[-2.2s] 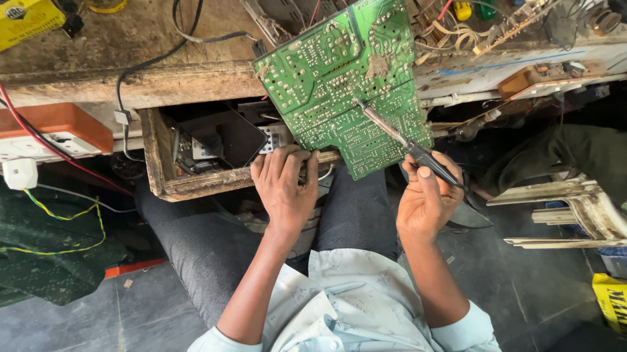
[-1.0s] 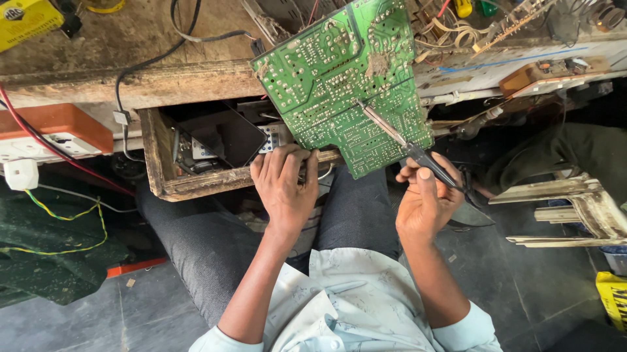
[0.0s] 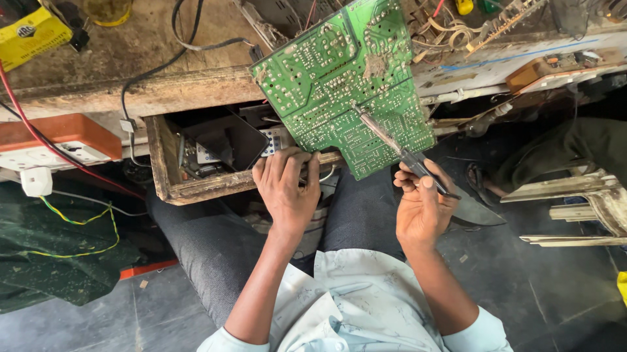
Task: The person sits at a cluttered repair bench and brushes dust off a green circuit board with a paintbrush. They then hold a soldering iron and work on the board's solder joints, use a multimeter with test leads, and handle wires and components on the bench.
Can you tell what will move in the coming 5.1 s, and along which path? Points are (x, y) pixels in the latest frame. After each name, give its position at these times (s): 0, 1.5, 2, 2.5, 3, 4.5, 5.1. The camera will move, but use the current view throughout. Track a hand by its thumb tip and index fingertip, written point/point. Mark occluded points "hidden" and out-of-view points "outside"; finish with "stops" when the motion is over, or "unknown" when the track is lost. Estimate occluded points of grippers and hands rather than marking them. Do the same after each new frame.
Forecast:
black-handled soldering iron: (405, 154) (393, 160) stops
right hand: (428, 182)/(429, 161) (410, 191)/(414, 170) stops

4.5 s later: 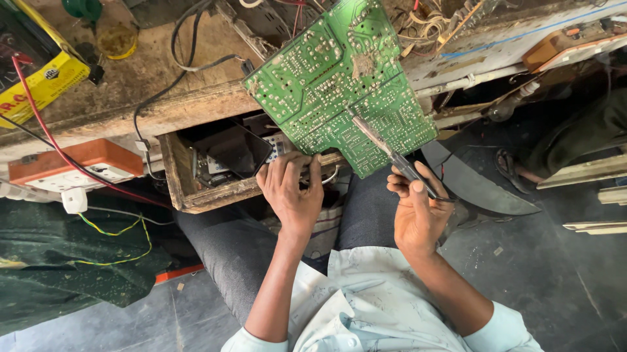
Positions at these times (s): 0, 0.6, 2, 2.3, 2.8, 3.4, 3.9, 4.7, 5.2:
black-handled soldering iron: (394, 156) (390, 157) (531, 40) (519, 36) (518, 35) (545, 91) (415, 150) (411, 148) (410, 148)
right hand: (416, 184)/(416, 162) (413, 186)/(415, 164) (560, 49)/(560, 41) (547, 42)/(546, 35) (547, 42)/(546, 34) (574, 110)/(574, 101) (442, 173)/(441, 152) (435, 170)/(435, 150) (435, 170)/(434, 150)

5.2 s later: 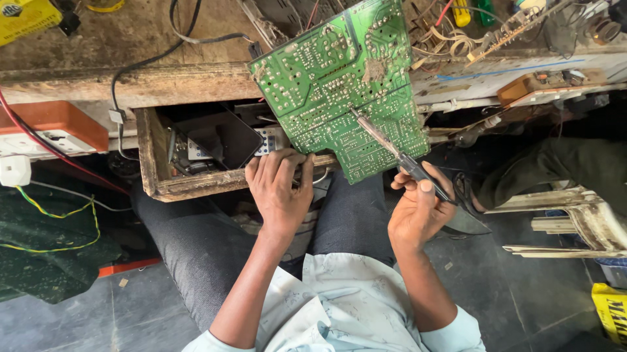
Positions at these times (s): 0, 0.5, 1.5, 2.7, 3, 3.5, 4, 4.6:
black-handled soldering iron: (404, 159) (411, 157) (414, 157) (400, 159) (397, 160) (389, 164) stops
right hand: (425, 184)/(426, 164) (434, 182)/(432, 161) (441, 182)/(440, 162) (423, 182)/(426, 165) (421, 184)/(422, 166) (409, 190)/(414, 171) stops

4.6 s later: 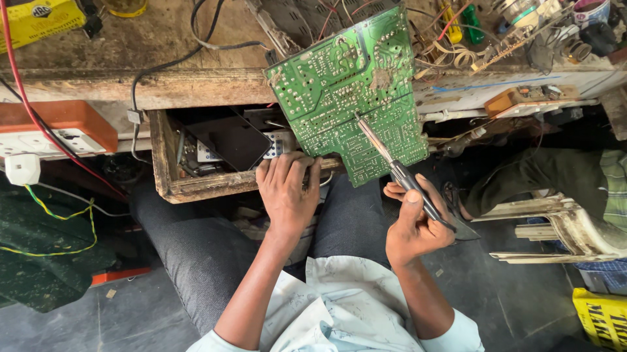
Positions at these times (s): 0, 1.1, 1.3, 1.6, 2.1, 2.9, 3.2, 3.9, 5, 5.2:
black-handled soldering iron: (395, 166) (401, 162) (400, 163) (401, 163) (404, 162) (405, 161) (405, 162) (409, 159) stops
right hand: (415, 191)/(417, 174) (421, 186)/(421, 171) (420, 187)/(420, 171) (424, 187)/(423, 171) (427, 187)/(429, 170) (425, 184)/(426, 167) (428, 184)/(427, 167) (432, 183)/(430, 166) (434, 184)/(433, 167) (437, 182)/(435, 165)

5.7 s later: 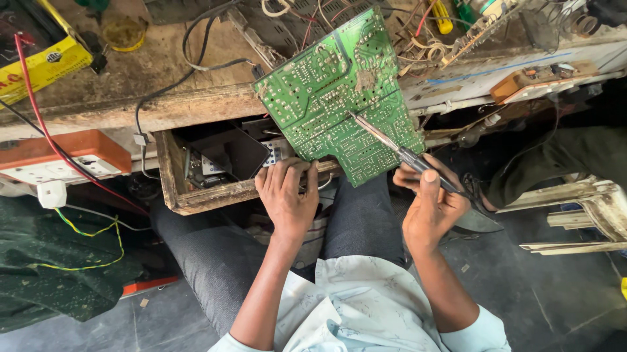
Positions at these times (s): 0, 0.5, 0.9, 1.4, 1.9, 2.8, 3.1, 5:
left hand: (314, 164)/(305, 169) (314, 165)/(305, 168) (314, 164)/(305, 168) (313, 164)/(305, 168) (313, 164)/(306, 168) (313, 165)/(306, 168) (313, 164)/(306, 168) (142, 201)/(134, 196)
right hand: (428, 172)/(423, 155) (441, 176)/(436, 155) (433, 172)/(426, 154) (439, 172)/(429, 154) (437, 170)/(425, 153) (438, 172)/(428, 154) (441, 173)/(431, 154) unknown

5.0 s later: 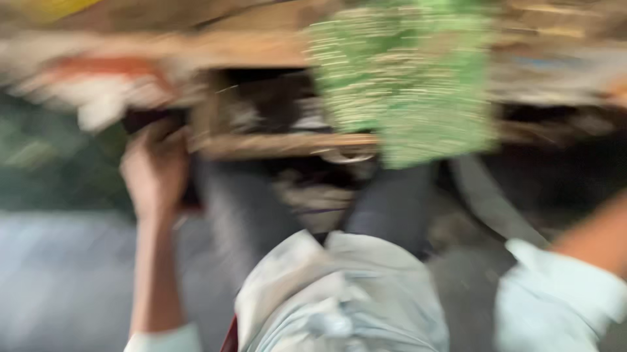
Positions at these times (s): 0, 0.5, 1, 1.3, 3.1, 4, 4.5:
black multimeter test lead with probe: hidden hidden hidden (219, 176) (243, 229) (326, 255) (306, 212)
left hand: (181, 133)/(175, 126) (202, 129)/(196, 138) (216, 201)/(221, 204) (249, 247)/(260, 250) unknown

